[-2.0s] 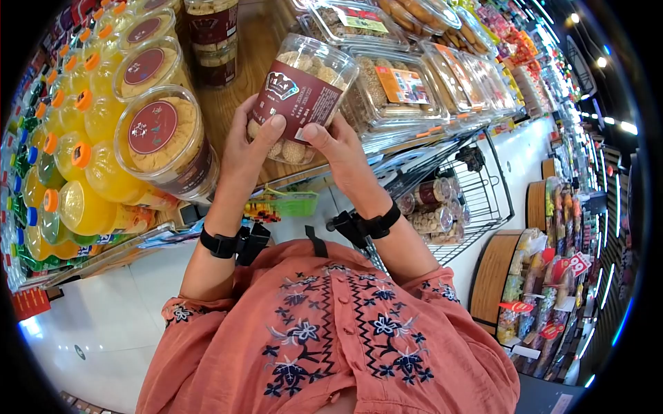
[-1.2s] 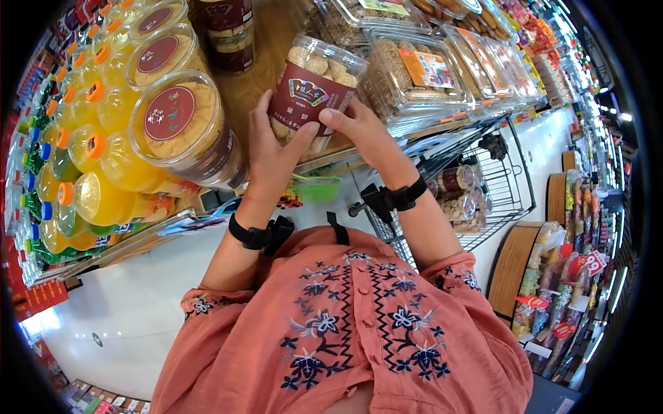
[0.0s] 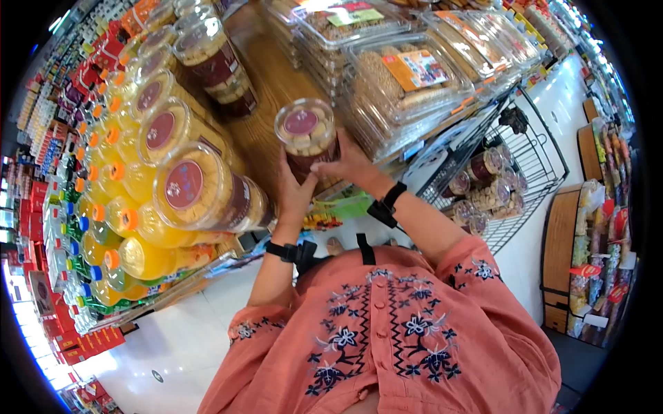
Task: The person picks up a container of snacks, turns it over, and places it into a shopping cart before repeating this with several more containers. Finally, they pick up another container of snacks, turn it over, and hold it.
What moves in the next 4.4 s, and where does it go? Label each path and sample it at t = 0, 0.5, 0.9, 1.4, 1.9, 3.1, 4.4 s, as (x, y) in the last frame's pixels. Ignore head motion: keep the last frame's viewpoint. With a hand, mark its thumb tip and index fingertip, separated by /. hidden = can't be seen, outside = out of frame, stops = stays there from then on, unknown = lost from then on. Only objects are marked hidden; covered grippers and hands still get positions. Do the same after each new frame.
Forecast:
clear jar of round cookies with maroon label: (308, 139) (306, 120) (282, 83) (258, 50) (254, 46) stops
clear jar of sesame sticks with maroon label: hidden hidden hidden hidden hidden (479, 210) (461, 207)
left hand: (315, 171)/(283, 147) (309, 160)/(282, 138) (308, 178)/(287, 159) (303, 184)/(284, 171) (310, 185)/(297, 174) (443, 182)/(434, 177) (442, 193)/(430, 192)
right hand: (314, 168)/(327, 123) (306, 149)/(325, 113) (283, 111)/(304, 91) (259, 71)/(267, 66) (261, 82)/(262, 78) (483, 222)/(478, 225) (451, 205)/(468, 201)

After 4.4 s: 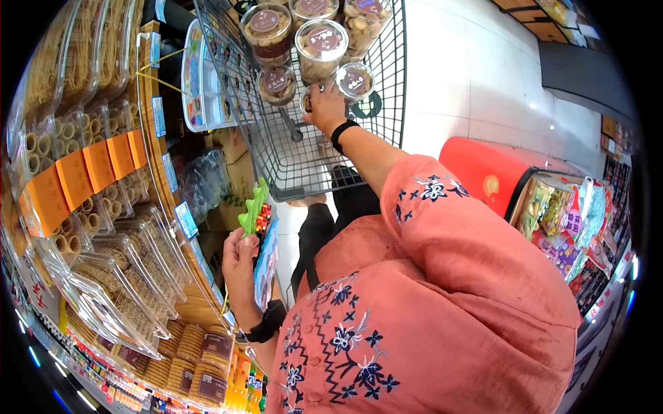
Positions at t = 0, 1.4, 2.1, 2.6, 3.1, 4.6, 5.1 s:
clear jar of sesame sticks with maroon label: (316, 103) (305, 207) (168, 369) (150, 390) (135, 403) (157, 407) (155, 400)
left hand: (245, 239)/(243, 230) (212, 231)/(282, 183) (155, 376)/(168, 353) (163, 413)/(143, 380) outside/(142, 399) outside/(163, 405) outside/(161, 400)
right hand: (303, 118)/(315, 85) (340, 225)/(314, 111) outside/(80, 403) unknown

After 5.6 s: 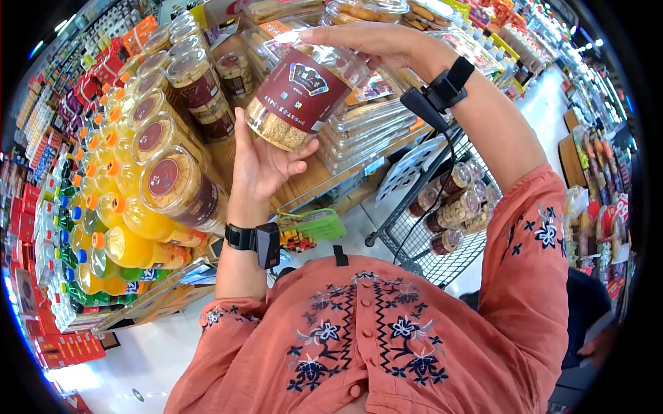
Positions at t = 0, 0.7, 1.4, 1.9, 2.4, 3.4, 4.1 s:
clear jar of sesame sticks with maroon label: (305, 93) (272, 99) (255, 111) (251, 127) (233, 128) (221, 134) (242, 137)
left hand: (238, 111)/(296, 104) (234, 125)/(275, 107) (220, 141)/(253, 119) (226, 154)/(252, 136) (254, 178)/(277, 178) (264, 187)/(282, 189) (335, 177)/(341, 182)
right hand: (306, 42)/(308, 51) (273, 125)/(277, 39) (245, 142)/(255, 56) (234, 145)/(237, 85) (222, 140)/(220, 92) (217, 148)/(213, 108) (359, 189)/(353, 184)

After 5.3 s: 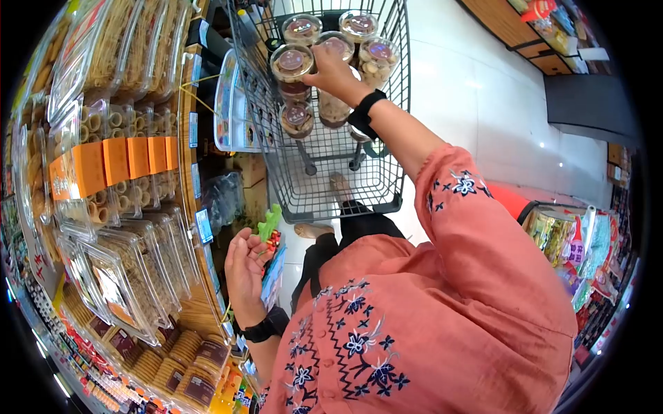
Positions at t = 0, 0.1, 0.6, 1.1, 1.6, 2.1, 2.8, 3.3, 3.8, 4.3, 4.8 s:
clear jar of sesame sticks with maroon label: (293, 69) (292, 68) (289, 68) (289, 67) (291, 68) (277, 153) (160, 318) (148, 377) (149, 391) (142, 387) (142, 389)
left hand: (238, 241)/(248, 231) (239, 242)/(250, 233) (241, 248)/(251, 239) (244, 243)/(258, 235) (240, 151)/(259, 146) (210, 197)/(259, 151) (147, 377)/(153, 342) outside/(145, 398) outside/(153, 406) (167, 412)/(148, 392) (164, 406)/(147, 387)
right hand: (303, 77)/(313, 52) (295, 76)/(306, 48) (283, 83)/(290, 44) (279, 76)/(289, 42) (295, 56)/(301, 21) (276, 121)/(263, 51) outside/(71, 349) outside/(110, 403) outside/(116, 404) outside/(102, 403) outside/(97, 395)

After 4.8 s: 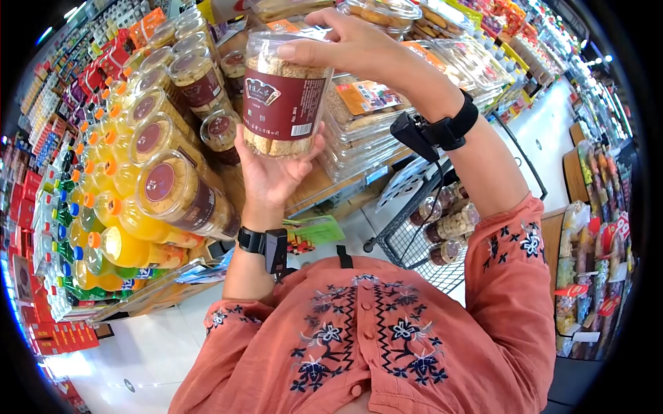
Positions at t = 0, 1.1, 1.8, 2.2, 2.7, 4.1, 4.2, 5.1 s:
clear jar of sesame sticks with maroon label: (285, 95) (272, 123) (275, 136) (261, 129) (252, 124) (264, 115) (264, 116) (271, 120)
left hand: (239, 123)/(298, 104) (240, 142)/(264, 117) (240, 144)/(262, 125) (235, 142)/(254, 123) (223, 140)/(243, 118) (231, 137)/(276, 124) (234, 137)/(281, 126) (231, 148)/(252, 125)
right hand: (286, 59)/(315, 22) (270, 174)/(282, 84) (286, 182)/(273, 103) (271, 171)/(261, 97) (250, 165)/(240, 90) (241, 100)/(262, 62) (235, 108)/(246, 62) (234, 117)/(256, 70)

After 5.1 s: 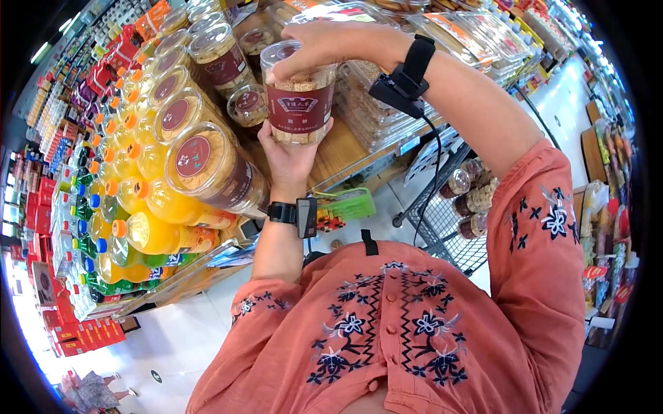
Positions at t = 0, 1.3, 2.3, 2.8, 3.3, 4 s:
clear jar of sesame sticks with maroon label: (299, 93) (240, 86) (239, 83) (238, 84) (238, 84) hidden
left hand: (268, 117)/(288, 94) (285, 135)/(310, 133) (289, 143)/(309, 142) (295, 143)/(313, 145) (368, 162)/(374, 166) (457, 169)/(454, 175)
right hand: (274, 83)/(288, 39) (218, 85)/(211, 48) (222, 85)/(206, 59) (198, 47)/(199, 10) (442, 96)/(435, 93) (483, 200)/(483, 202)

